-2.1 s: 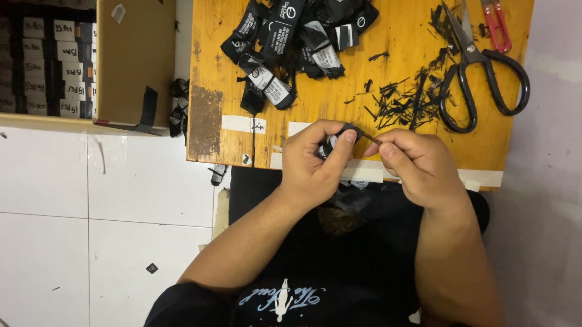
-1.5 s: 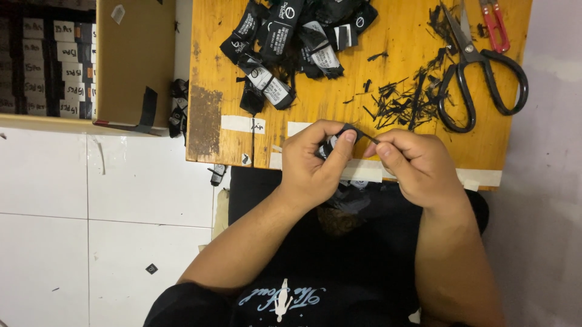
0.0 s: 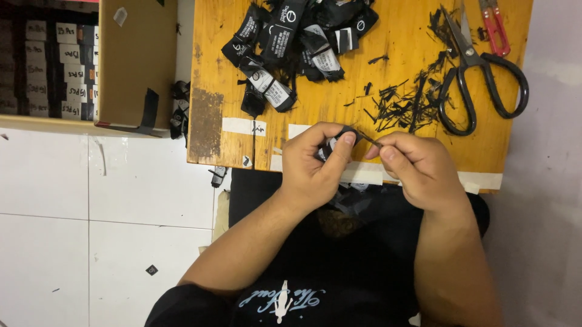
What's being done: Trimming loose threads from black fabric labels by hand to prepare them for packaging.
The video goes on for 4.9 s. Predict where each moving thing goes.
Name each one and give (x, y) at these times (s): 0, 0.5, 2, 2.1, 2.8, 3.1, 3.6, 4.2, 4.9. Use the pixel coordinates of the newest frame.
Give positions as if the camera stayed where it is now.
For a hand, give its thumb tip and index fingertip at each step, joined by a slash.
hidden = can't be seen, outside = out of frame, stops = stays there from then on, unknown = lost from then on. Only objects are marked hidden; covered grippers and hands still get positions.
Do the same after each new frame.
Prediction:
black fabric label with white print: (337, 142) (340, 144) (342, 144) (341, 144) (344, 147) (344, 147) (345, 147) (347, 149) (345, 142)
white-handled thread snips: (379, 146) (379, 146) (379, 146) (380, 146) (378, 146) (378, 146) (379, 147) (379, 146) (388, 138)
left hand: (349, 132)/(354, 142) (354, 134)/(357, 144) (350, 135)/(358, 148) (350, 134)/(357, 149) (352, 138)/(359, 151) (352, 137)/(359, 150) (353, 138)/(359, 151) (355, 137)/(361, 153) (353, 134)/(360, 141)

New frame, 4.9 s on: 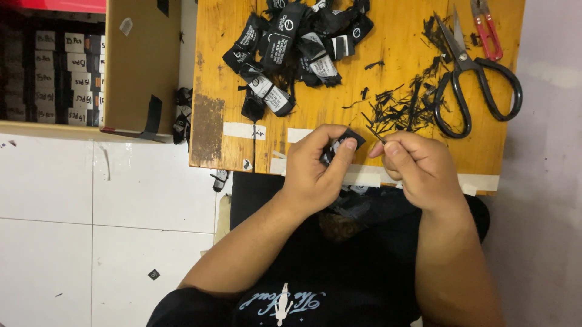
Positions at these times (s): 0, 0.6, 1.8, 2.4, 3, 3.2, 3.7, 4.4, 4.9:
black fabric label with white print: (342, 145) (369, 157) hidden (432, 183) hidden hidden hidden (361, 202) (364, 125)
white-handled thread snips: (384, 142) (396, 154) (422, 157) (421, 152) (459, 169) (453, 160) (424, 144) (409, 162) (401, 103)
left hand: (349, 138)/(356, 144) (355, 171)/(364, 173) (368, 171)/(356, 156) (356, 170)/(355, 159) (348, 156)/(346, 147) (350, 151)/(348, 142) (342, 157)/(341, 150) (336, 220)/(332, 170) (323, 170)/(324, 119)
right hand: (392, 145)/(374, 157) (373, 164)/(373, 148) (373, 186)/(411, 171) (376, 165)/(410, 161) (439, 143)/(448, 169) (439, 136)/(442, 162) (411, 128)/(420, 146) (402, 156)/(408, 167) (394, 103)/(403, 108)

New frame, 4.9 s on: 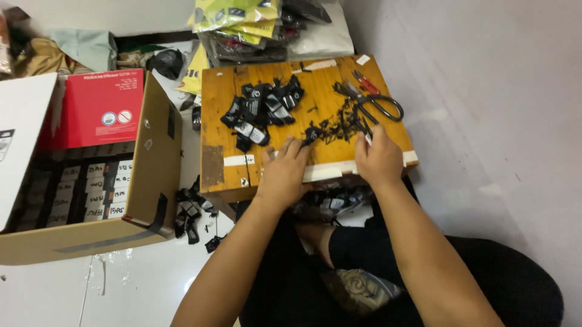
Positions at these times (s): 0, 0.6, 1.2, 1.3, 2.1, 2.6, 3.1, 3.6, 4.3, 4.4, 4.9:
black fabric label with white print: (310, 136) (310, 136) (310, 136) (310, 136) (310, 136) (310, 136) (310, 136) (370, 236) (352, 240) (354, 238) (366, 223)
white-handled thread snips: (367, 135) (378, 119) (388, 114) (386, 115) (380, 192) (388, 247) (403, 249) (407, 217) (397, 217) (399, 213) (400, 202)
left hand: (307, 190)/(307, 147) (311, 173)/(309, 128) (325, 169)/(310, 127) (324, 169)/(311, 128) (323, 214)/(316, 172) (326, 259)/(317, 213) (340, 262)/(328, 212) (343, 255)/(366, 244) (349, 234)/(347, 222) (352, 234)/(348, 222) (354, 220)/(353, 211)
right hand: (362, 135)/(369, 140) (364, 123)/(375, 124) (372, 118)/(382, 121) (371, 122)/(382, 126) (364, 193)/(377, 184) (373, 246)/(387, 239) (385, 245)/(401, 241) (367, 224)/(388, 225) (359, 225)/(382, 224) (362, 220)/(383, 220) (363, 210)/(385, 211)

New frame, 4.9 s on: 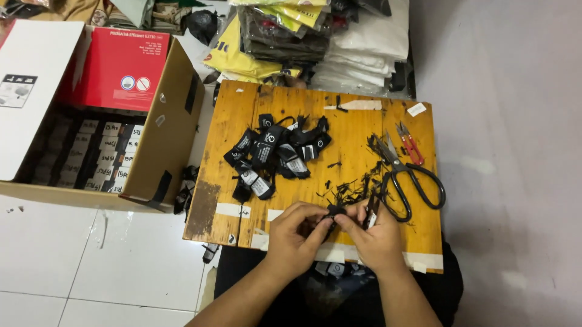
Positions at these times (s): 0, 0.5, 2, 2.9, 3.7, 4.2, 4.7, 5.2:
left hand: (329, 224)/(328, 215) (334, 222)/(340, 218) (335, 225)/(337, 218) (342, 227)/(345, 220) (344, 218)/(335, 208) (344, 220)/(340, 211) (343, 216)/(341, 206) (336, 212)/(334, 208)
right hand: (341, 220)/(359, 221) (344, 216)/(364, 223) (353, 221)/(352, 215) (362, 224)/(357, 216) (361, 216)/(359, 213) (358, 223)/(358, 211) (350, 216)/(352, 214) (341, 218)/(354, 212)

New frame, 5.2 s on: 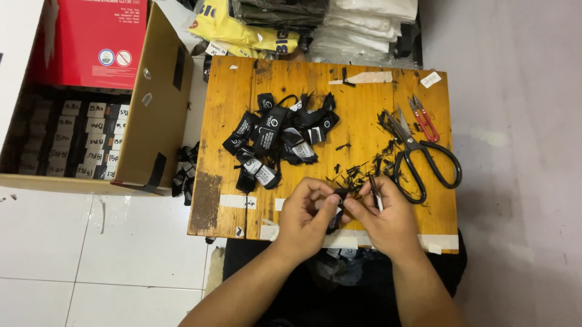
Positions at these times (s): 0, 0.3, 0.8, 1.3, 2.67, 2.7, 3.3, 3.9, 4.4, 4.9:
black fabric label with white print: (337, 205) (332, 196) (331, 197) (323, 196) (322, 198) (322, 198) (322, 201) stops
white-handled thread snips: (376, 195) (374, 205) (364, 209) (354, 201) (352, 205) stops
left hand: (341, 199)/(338, 195) (338, 199)/(332, 189) (339, 198)/(329, 187) (332, 196)/(322, 185) (331, 199)/(319, 184) (331, 199)/(319, 184) (331, 200)/(320, 184) (334, 201)/(324, 184) (335, 201)/(326, 189) (333, 199)/(329, 192)
right hand: (345, 202)/(358, 195) (380, 206)/(358, 204) (371, 212)/(356, 217) (361, 205)/(346, 214) (357, 208)/(349, 223) stops

